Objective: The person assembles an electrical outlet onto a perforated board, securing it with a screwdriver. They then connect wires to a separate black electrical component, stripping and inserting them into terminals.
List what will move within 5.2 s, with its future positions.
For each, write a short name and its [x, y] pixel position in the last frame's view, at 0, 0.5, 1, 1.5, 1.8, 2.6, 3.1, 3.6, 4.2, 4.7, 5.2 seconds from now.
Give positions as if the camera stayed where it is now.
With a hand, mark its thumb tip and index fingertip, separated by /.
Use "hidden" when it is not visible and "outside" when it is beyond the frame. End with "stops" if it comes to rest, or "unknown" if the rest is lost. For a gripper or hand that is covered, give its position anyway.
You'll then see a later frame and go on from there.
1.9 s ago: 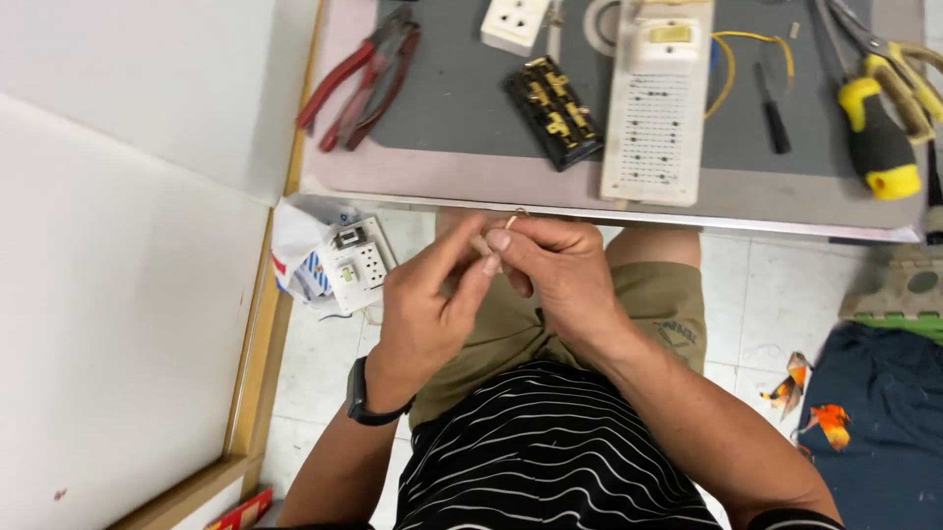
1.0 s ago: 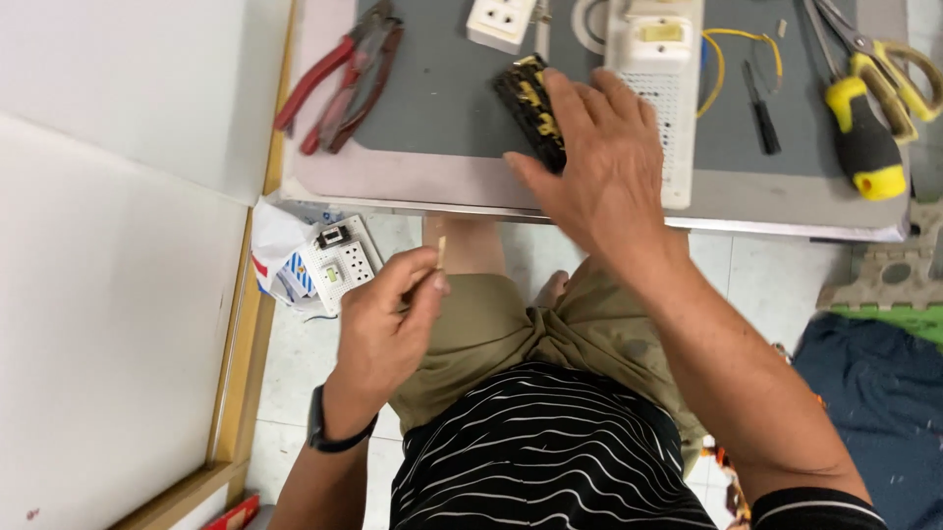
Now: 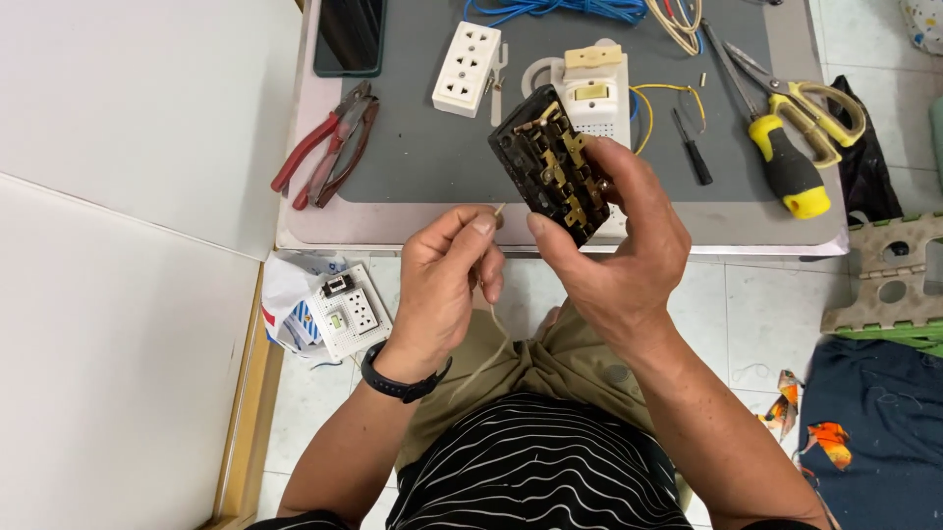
black socket base with brass contacts: [551, 165] [556, 165] [544, 167] [517, 172] [500, 206] [489, 198] [494, 197] [494, 189] [503, 198] [504, 202] [512, 194]
short white wire: [497, 319] [497, 312] [494, 297] [426, 305] [392, 309] [382, 311] [376, 267] [371, 226] [388, 245] [388, 237] [388, 229]
left hand: [488, 219]/[504, 228] [510, 221]/[527, 223] [516, 206]/[531, 220] [496, 182]/[501, 206] [488, 187]/[484, 207] [475, 167]/[471, 188] [478, 166]/[491, 163] [513, 205]/[489, 172] [504, 188]/[495, 180] [488, 167]/[494, 181] [529, 212]/[496, 166]
right hand: [539, 207]/[594, 146] [546, 205]/[598, 147] [537, 210]/[580, 140] [525, 198]/[534, 162] [503, 189]/[492, 184] [499, 155]/[490, 167] [514, 156]/[503, 161] [520, 159]/[512, 168] [516, 158]/[507, 154] [520, 155]/[509, 162] [529, 165]/[522, 172]

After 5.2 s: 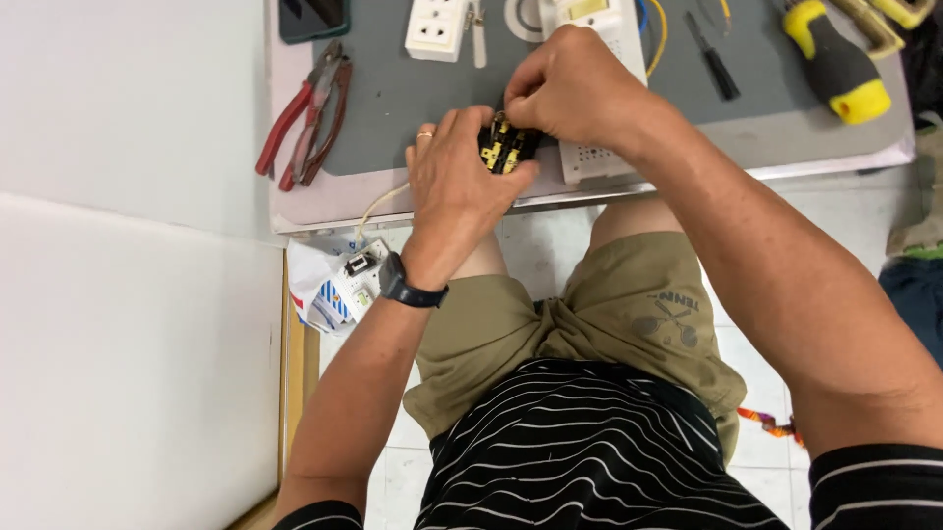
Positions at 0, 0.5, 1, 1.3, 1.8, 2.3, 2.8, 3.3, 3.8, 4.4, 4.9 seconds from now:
black socket base with brass contacts: [507, 146] [510, 143] [674, 250] [806, 307] [863, 377] [820, 372] [825, 380] [818, 373] [833, 377] [866, 377] [883, 352]
short white wire: [380, 202] hidden hidden hidden [851, 373] [796, 500] [795, 518] [797, 499] [796, 517] [799, 502] [769, 473]
left hand: [528, 164]/[489, 117] [516, 165]/[492, 115] [669, 286]/[658, 229] [786, 333]/[807, 296] [854, 346]/[890, 328] [810, 351]/[831, 362] [787, 356]/[759, 386] [800, 337]/[764, 381] [808, 344]/[765, 360] [862, 336]/[816, 335] [831, 332]/[817, 352]
right hand: [523, 109]/[517, 120] [536, 165]/[539, 168] [675, 268]/[673, 224] [804, 312]/[787, 273] [883, 410]/[860, 332] [847, 385]/[816, 337] [843, 396]/[820, 347] [856, 381]/[812, 331] [861, 388]/[825, 342] [895, 386]/[858, 341] [896, 370]/[862, 334]

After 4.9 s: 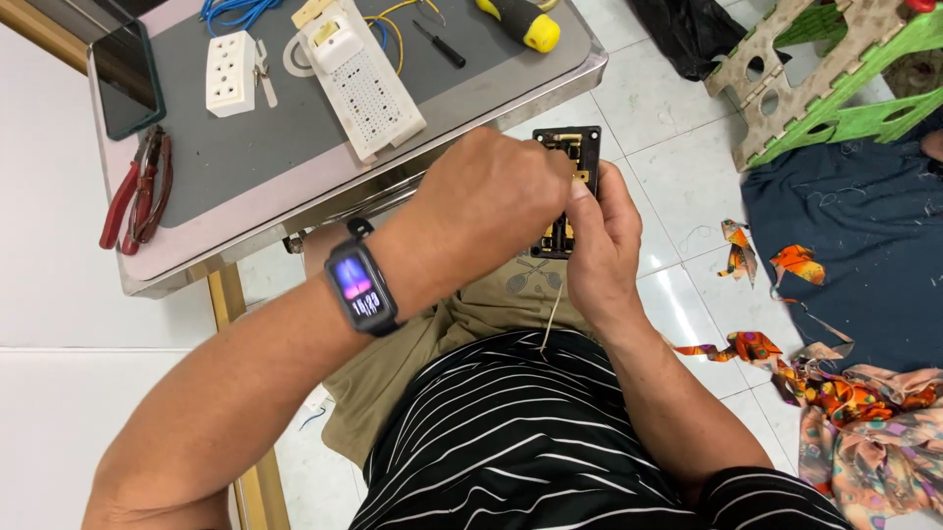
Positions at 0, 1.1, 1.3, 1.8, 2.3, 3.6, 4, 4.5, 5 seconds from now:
black socket base with brass contacts: [572, 174] [557, 211] [560, 208] [556, 204] [550, 203] [546, 215] [553, 203] [549, 195] [546, 206]
short white wire: [553, 312] [532, 309] [523, 307] [515, 311] [486, 322] hidden [567, 204] [557, 187] [557, 189]
left hand: [534, 175]/[534, 195] [526, 211]/[527, 178] [528, 209]/[529, 191] [531, 218]/[532, 209] [534, 215]/[526, 200] [549, 217]/[566, 178] [559, 211]/[575, 172] [548, 197]/[571, 172] [550, 205]/[560, 165]
right hand: [579, 181]/[558, 169] [578, 214]/[555, 186] [580, 210]/[555, 185] [578, 205]/[557, 177] [577, 192]/[574, 142] [572, 210]/[559, 197] [577, 210]/[578, 205] [577, 168]/[582, 175] [577, 178]/[572, 178]

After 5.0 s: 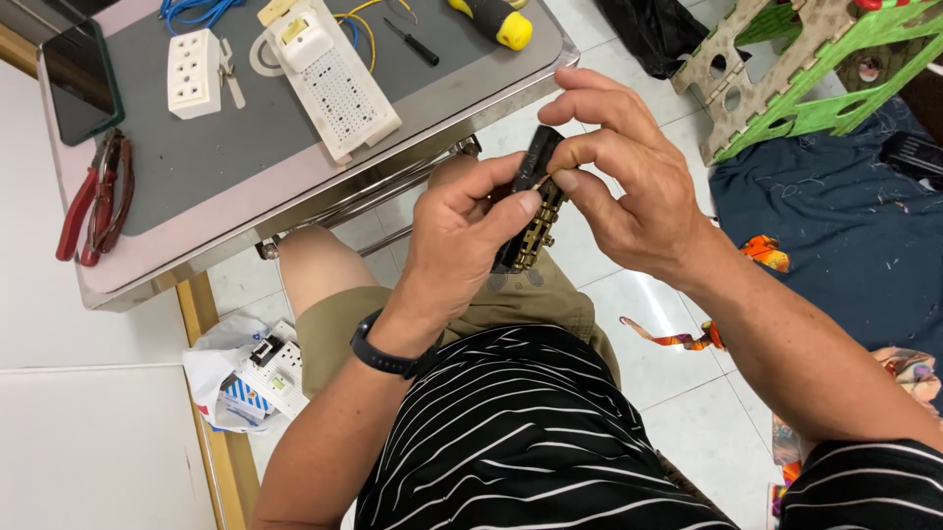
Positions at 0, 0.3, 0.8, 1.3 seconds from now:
black socket base with brass contacts: [530, 199] [528, 181] [506, 172] [501, 166]
short white wire: [541, 181] [543, 176] [518, 170] [514, 178]
left hand: [534, 197]/[542, 157] [525, 189]/[524, 144] [500, 186]/[503, 148] [500, 186]/[500, 156]
right hand: [561, 168]/[556, 169] [570, 166]/[561, 166] [529, 184]/[532, 168] [528, 177]/[530, 181]

